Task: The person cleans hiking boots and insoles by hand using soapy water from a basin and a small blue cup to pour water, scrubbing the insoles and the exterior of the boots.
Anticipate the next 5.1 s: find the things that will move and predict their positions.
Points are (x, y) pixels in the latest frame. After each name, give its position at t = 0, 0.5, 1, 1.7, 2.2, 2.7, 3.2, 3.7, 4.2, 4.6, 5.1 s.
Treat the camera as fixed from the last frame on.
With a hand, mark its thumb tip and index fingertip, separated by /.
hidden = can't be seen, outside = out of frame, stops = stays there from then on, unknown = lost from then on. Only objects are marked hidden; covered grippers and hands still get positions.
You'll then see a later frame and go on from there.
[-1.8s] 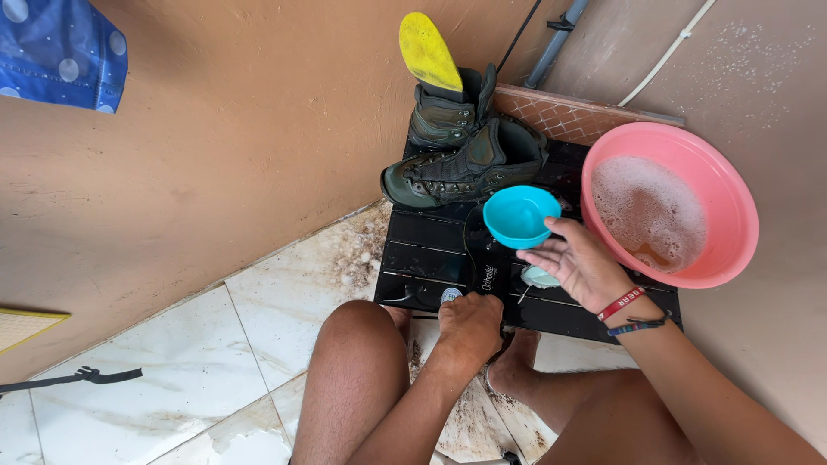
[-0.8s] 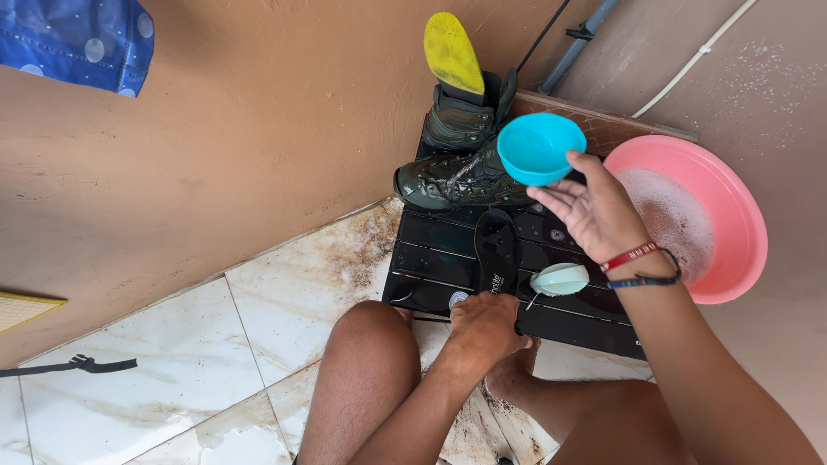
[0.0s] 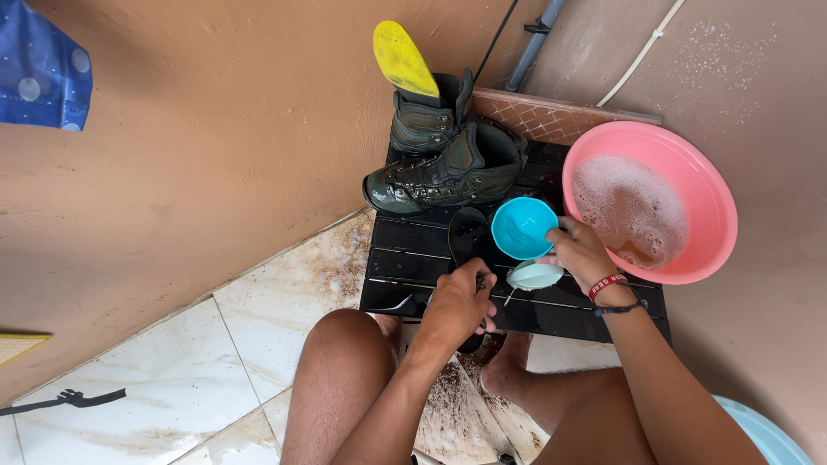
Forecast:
black Ortholite insole with yellow underside: (469, 262) (469, 262) (469, 262) (469, 262) (465, 278) (485, 266) (569, 206) (593, 98) (529, 137) (524, 141) (531, 137)
bundle of dark shoelaces: (481, 282) (478, 280) (480, 265) (553, 227) (534, 236) (536, 260) (585, 253) (581, 152) (551, 179) (531, 198) (576, 182)
left hand: (491, 280)/(495, 287) (474, 224)/(502, 254) (437, 216)/(486, 227) (436, 207)/(470, 201) (465, 317)/(436, 275) (465, 285)/(460, 260) (513, 220)/(493, 204) (465, 151)/(469, 143) (452, 157)/(454, 146) (457, 158)/(458, 143) (488, 156)/(469, 110)
right hand: (546, 233)/(548, 221) (545, 246)/(547, 232) (503, 251)/(504, 215) (591, 184)/(554, 231) (538, 199)/(533, 234) (523, 224)/(522, 239) (567, 205)/(564, 214) (583, 131)/(576, 136) (520, 153)/(521, 165) (537, 151)/(531, 167) (615, 127)/(582, 152)

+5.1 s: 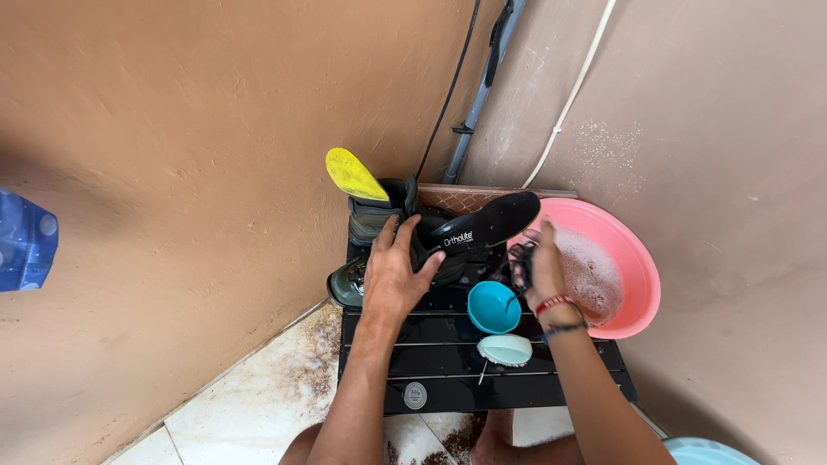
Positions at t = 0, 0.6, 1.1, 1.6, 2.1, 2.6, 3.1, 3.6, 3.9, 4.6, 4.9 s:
bundle of dark shoelaces: (521, 264) (440, 291) (454, 293) (453, 292) (439, 292) (445, 285) (458, 291) (395, 277) (354, 265) (373, 238) (387, 233)
left hand: (441, 256)/(419, 218) (433, 268)/(451, 271) (447, 252)/(449, 281) (442, 251)/(447, 280) (424, 249)/(430, 278) (429, 250)/(438, 250) (476, 298)/(476, 286) (382, 261)/(384, 258) (339, 245)/(349, 242) (363, 226)/(368, 227) (367, 221)/(366, 221)
right hand: (542, 217)/(521, 237) (542, 216)/(558, 227) (542, 188)/(509, 207) (525, 193)/(508, 207) (528, 217)/(521, 221) (450, 294)/(452, 276) (476, 295)/(479, 259) (434, 315)/(443, 279) (445, 277)/(444, 261) (391, 296)/(380, 272) (420, 272)/(408, 240)

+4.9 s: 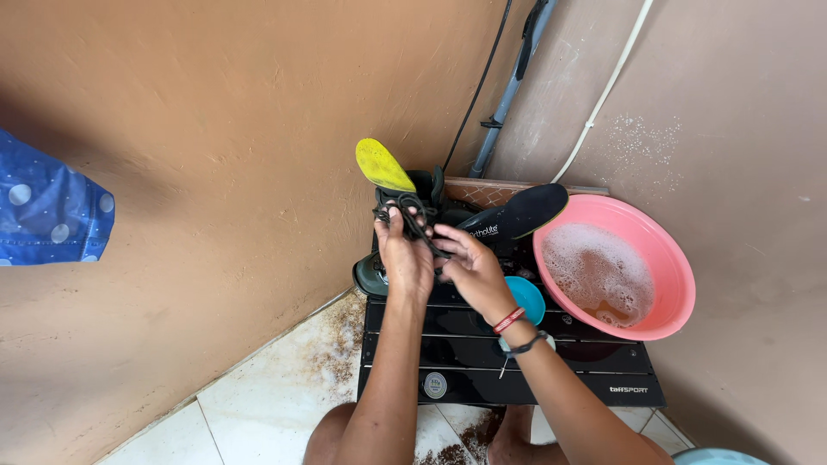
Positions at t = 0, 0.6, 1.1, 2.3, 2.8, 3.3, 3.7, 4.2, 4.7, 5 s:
black Ortholite insole with yellow underside: (500, 222) (500, 222) (500, 222) (507, 220) (512, 212) (517, 210) (559, 185) (519, 285) (457, 324) (437, 301)
bundle of dark shoelaces: (413, 221) (481, 215) (481, 189) (463, 222) (463, 222) hidden hidden hidden hidden hidden
left hand: (394, 209)/(393, 209) (453, 226)/(471, 203) (412, 245)/(398, 223) (449, 252)/(443, 202) (458, 245)/(450, 234) (456, 243)/(451, 204) (511, 248)/(483, 172) (505, 320)/(502, 261) (479, 346)/(463, 311) (436, 322)/(438, 278)
right hand: (445, 260)/(434, 229) (476, 208)/(472, 200) (468, 187)/(468, 172) (550, 202)/(579, 200) (531, 194)/(534, 183) (525, 176)/(531, 163) (640, 126)/(577, 131) (575, 242)/(567, 243) (512, 258)/(508, 289) (491, 268)/(474, 268)

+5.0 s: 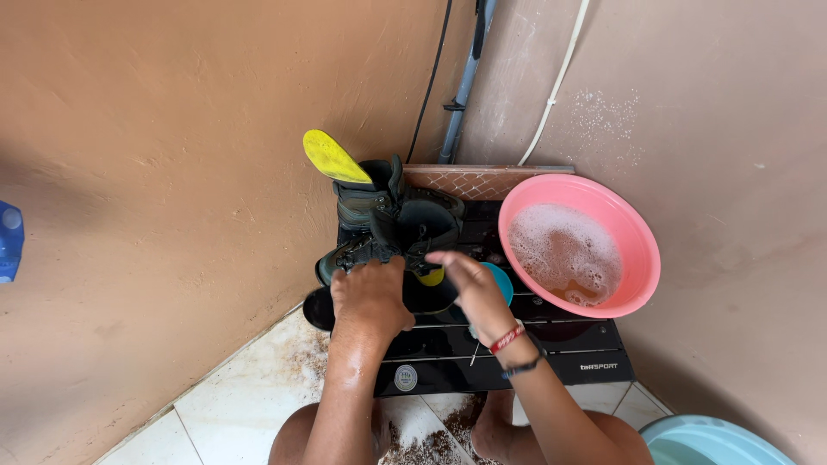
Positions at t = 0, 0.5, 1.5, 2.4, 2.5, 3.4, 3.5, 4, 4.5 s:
small blue cup: (496, 284) (496, 284) (481, 287) (501, 276) (500, 283) (506, 282) (491, 279) (463, 269) (458, 270)
black Ortholite insole with yellow underside: (385, 297) (458, 268) (426, 278) (443, 306) (443, 304) (453, 311) (455, 311) (467, 316) (473, 337)
left hand: (395, 316)/(397, 271) (467, 274)/(455, 218) (352, 223)/(434, 224) (376, 247)/(436, 256) (372, 257)/(434, 258) (378, 280)/(439, 266) (381, 278)/(438, 265) (400, 276)/(409, 276) (418, 276)/(428, 274)
right hand: (450, 257)/(434, 258) (433, 286)/(457, 255) (502, 290)/(504, 290) (534, 285)/(521, 242) (534, 295)/(522, 250) (545, 304)/(538, 247) (529, 303)/(522, 245) (497, 298)/(497, 235) (488, 302)/(490, 242)

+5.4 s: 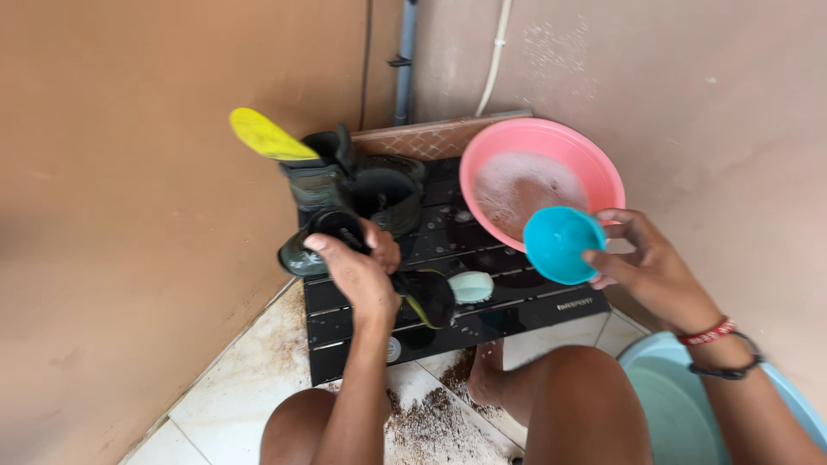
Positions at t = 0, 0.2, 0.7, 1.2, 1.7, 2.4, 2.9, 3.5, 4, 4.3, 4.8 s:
small blue cup: (563, 244) (674, 279) (678, 405) (650, 406) (670, 292) (468, 209) (422, 196) (369, 179) (397, 159) (416, 171) (405, 160)
black Ortholite insole with yellow underside: (392, 271) (377, 255) (361, 270) (416, 256) (398, 275) (406, 271) (415, 272) (419, 276) (412, 286) (384, 273) (366, 270)
left hand: (308, 244)/(373, 243) (322, 235)/(373, 232) (333, 247)/(342, 208) (376, 228)/(396, 201) (315, 235)/(367, 220) (323, 271)/(361, 237) (335, 259)/(378, 230) (347, 238)/(398, 235) (343, 235)/(391, 227) (308, 236)/(354, 221) (291, 240)/(335, 218)
right hand: (592, 258)/(599, 222) (701, 294)/(707, 264) (674, 410)/(693, 396) (668, 424)/(659, 406) (696, 314)/(671, 273) (481, 241)/(477, 194) (441, 227)/(439, 183) (388, 200)/(394, 156) (416, 174)/(424, 145) (433, 182)/(444, 159) (419, 168)/(438, 144)

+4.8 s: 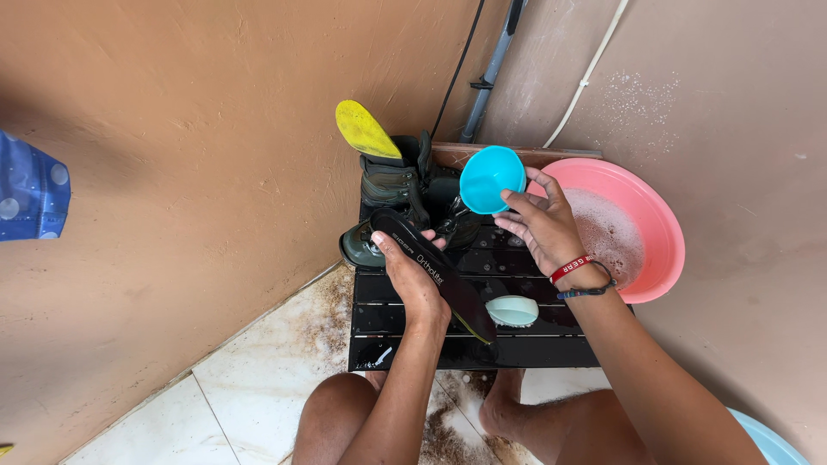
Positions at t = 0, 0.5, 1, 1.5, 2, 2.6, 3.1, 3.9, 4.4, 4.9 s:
small blue cup: (492, 180) (510, 240) (494, 271) (526, 260) stops
black Ortholite insole with yellow underside: (434, 275) (412, 258) (410, 250) (446, 249) (470, 242) (478, 239) (487, 239) (487, 258) (455, 236) (446, 220)
left hand: (374, 232)/(412, 220) (343, 221)/(398, 207) (326, 219)/(384, 202) (399, 212)/(457, 206) (492, 253)/(502, 261) (457, 233)/(503, 248) (525, 261)/(503, 227) (486, 240)/(483, 236) (450, 214)/(445, 207) (392, 220)/(379, 204)
right hand: (506, 190)/(523, 172) (529, 244)/(527, 225) (506, 269)/(505, 248) (435, 329)/(432, 303) (458, 294)/(453, 283) (450, 296)/(449, 289) (455, 287)/(466, 281) (449, 277)/(464, 314) (461, 271)/(455, 257) (501, 254)/(549, 211)

